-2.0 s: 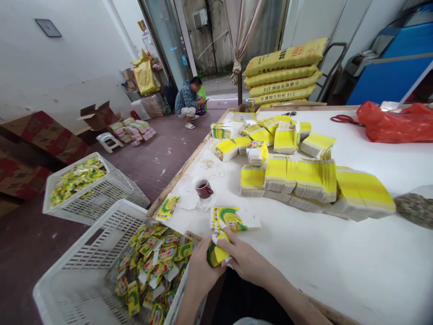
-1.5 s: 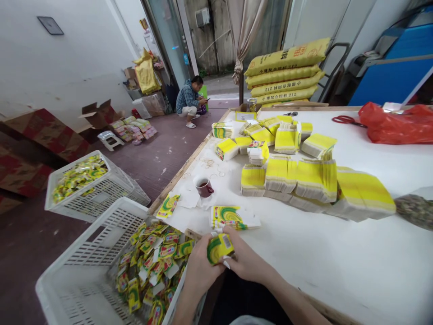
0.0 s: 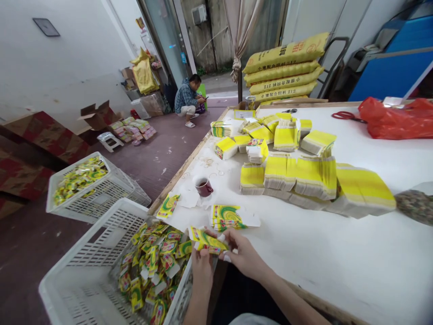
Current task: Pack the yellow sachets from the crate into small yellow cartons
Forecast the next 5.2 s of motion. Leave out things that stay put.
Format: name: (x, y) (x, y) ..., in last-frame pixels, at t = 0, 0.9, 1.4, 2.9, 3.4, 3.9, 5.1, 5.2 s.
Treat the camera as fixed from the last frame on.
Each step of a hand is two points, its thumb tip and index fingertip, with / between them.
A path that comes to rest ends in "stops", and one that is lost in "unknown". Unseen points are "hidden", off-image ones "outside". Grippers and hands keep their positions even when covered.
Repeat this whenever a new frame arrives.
small yellow carton: (208, 241) (232, 254) (223, 245) (161, 251) hidden hidden hidden hidden
small yellow carton: (231, 216) (231, 216) (231, 216) (231, 216) (228, 215) (201, 245) (227, 249) (225, 248)
left hand: (204, 243)/(213, 236) (238, 265)/(228, 237) (223, 256)/(215, 232) (168, 252)/(158, 250) (212, 246)/(206, 234) (188, 243)/(204, 239) (233, 262)/(226, 238) (231, 261)/(224, 237)
right hand: (221, 256)/(224, 247) (225, 244)/(221, 230) (233, 247)/(218, 230) (240, 223)/(237, 217) (240, 225)/(239, 220) (215, 272)/(213, 246) (223, 249)/(217, 229) (223, 252)/(216, 230)

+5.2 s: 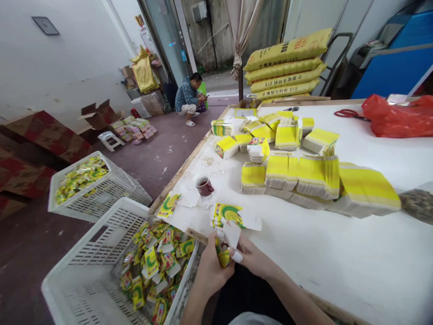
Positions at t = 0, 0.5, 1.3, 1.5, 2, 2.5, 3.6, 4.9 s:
small yellow carton: (225, 248) (220, 249) (152, 244) hidden hidden hidden hidden hidden
small yellow carton: (230, 214) (230, 214) (230, 214) (230, 214) (218, 225) (203, 249) (220, 246) (222, 242)
left hand: (232, 261)/(225, 237) (226, 258)/(217, 238) (179, 243)/(151, 244) (183, 246)/(159, 243) (208, 244)/(201, 229) (201, 246)/(206, 233) (228, 261)/(216, 232) (227, 257)/(218, 237)
right hand: (223, 252)/(216, 230) (231, 252)/(216, 236) (241, 225)/(237, 216) (241, 225)/(238, 218) (234, 236)/(234, 229) (223, 262)/(223, 253) (227, 247)/(218, 236) (231, 253)/(222, 240)

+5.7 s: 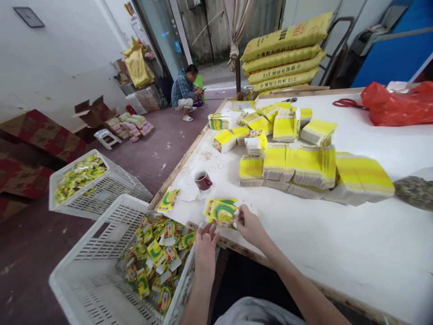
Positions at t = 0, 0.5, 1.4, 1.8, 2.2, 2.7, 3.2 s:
small yellow carton: (223, 212) (212, 233) (224, 236) (229, 242) (221, 232) (222, 234) hidden
left hand: (205, 232)/(203, 225) (202, 237)/(205, 227) (232, 245)/(214, 225) (235, 250)/(226, 229) (228, 243)/(216, 226) (230, 248)/(222, 229) unknown
right hand: (235, 223)/(235, 219) (220, 248)/(223, 239) (230, 225)/(228, 206) (226, 235)/(216, 227) (230, 233)/(222, 215) (229, 246)/(223, 231) (242, 218)/(239, 211)

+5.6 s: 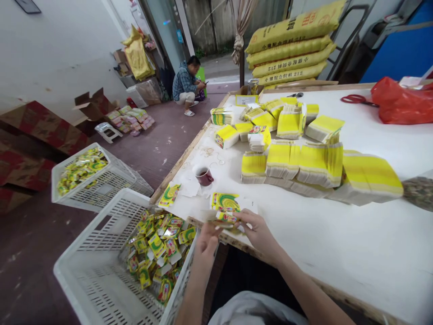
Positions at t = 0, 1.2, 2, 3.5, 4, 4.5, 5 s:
small yellow carton: (223, 219) (225, 232) (166, 236) hidden hidden hidden hidden
small yellow carton: (227, 201) (227, 201) (227, 201) (202, 236) (218, 231) (224, 233) (221, 233)
right hand: (236, 221)/(226, 218) (231, 233)/(217, 218) (237, 217)/(234, 205) (214, 260)/(220, 242) (230, 226)/(231, 226) (230, 230)/(232, 206) (225, 243)/(215, 222)

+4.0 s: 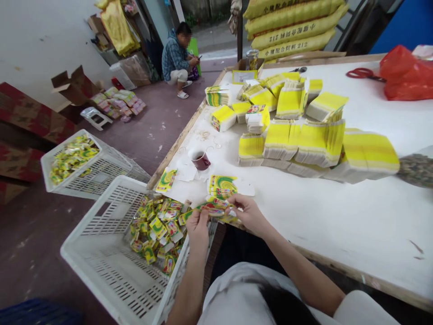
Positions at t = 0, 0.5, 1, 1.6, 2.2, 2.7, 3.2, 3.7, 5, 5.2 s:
small yellow carton: (226, 186) (226, 186) (226, 186) (226, 186) (226, 186) (220, 197) (210, 212) (210, 215) (221, 207) (220, 215)
left hand: (202, 207)/(204, 205) (232, 224)/(219, 203) (231, 227)/(221, 207) (227, 227)/(219, 208) (170, 217)/(185, 212) (211, 207)/(212, 204) (212, 210)/(214, 199) (214, 209)/(215, 206) (195, 218)/(191, 196) (227, 235)/(217, 204)
right hand: (227, 206)/(228, 206) (227, 210)/(229, 188) (222, 222)/(212, 203) (230, 223)/(221, 218) (235, 195)/(235, 186) (234, 205)/(234, 199) (224, 217)/(231, 214) (222, 219)/(229, 215) (238, 204)/(232, 208) (230, 213)/(225, 216)

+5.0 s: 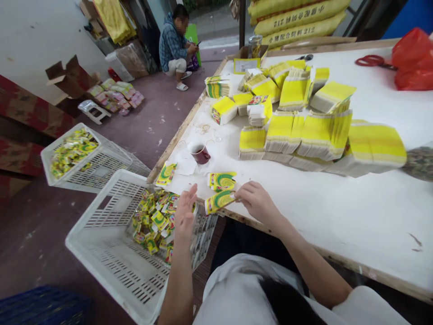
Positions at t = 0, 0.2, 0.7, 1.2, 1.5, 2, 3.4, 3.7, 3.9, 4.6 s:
small yellow carton: (221, 200) (220, 208) (227, 212) (222, 209) (217, 209) (184, 206) hidden hidden hidden hidden
small yellow carton: (225, 181) (225, 181) (225, 181) (225, 181) (225, 181) (225, 181) (204, 207) (206, 210) (204, 208) (217, 204)
left hand: (195, 211)/(191, 189) (227, 227)/(217, 197) (236, 222)/(225, 199) (230, 217)/(217, 198) (224, 219)/(216, 203) (183, 212)/(188, 199) (194, 205)/(210, 193) (199, 209)/(205, 194) (196, 208)/(206, 191) (205, 198)/(206, 194)
right hand: (238, 198)/(233, 202) (230, 207)/(226, 209) (222, 203)/(217, 195) (228, 211)/(215, 193) (228, 213)/(216, 203) (226, 197)/(227, 180) (219, 218)/(223, 207) (219, 217)/(225, 209) (216, 221)/(223, 209) (228, 202)/(227, 202)

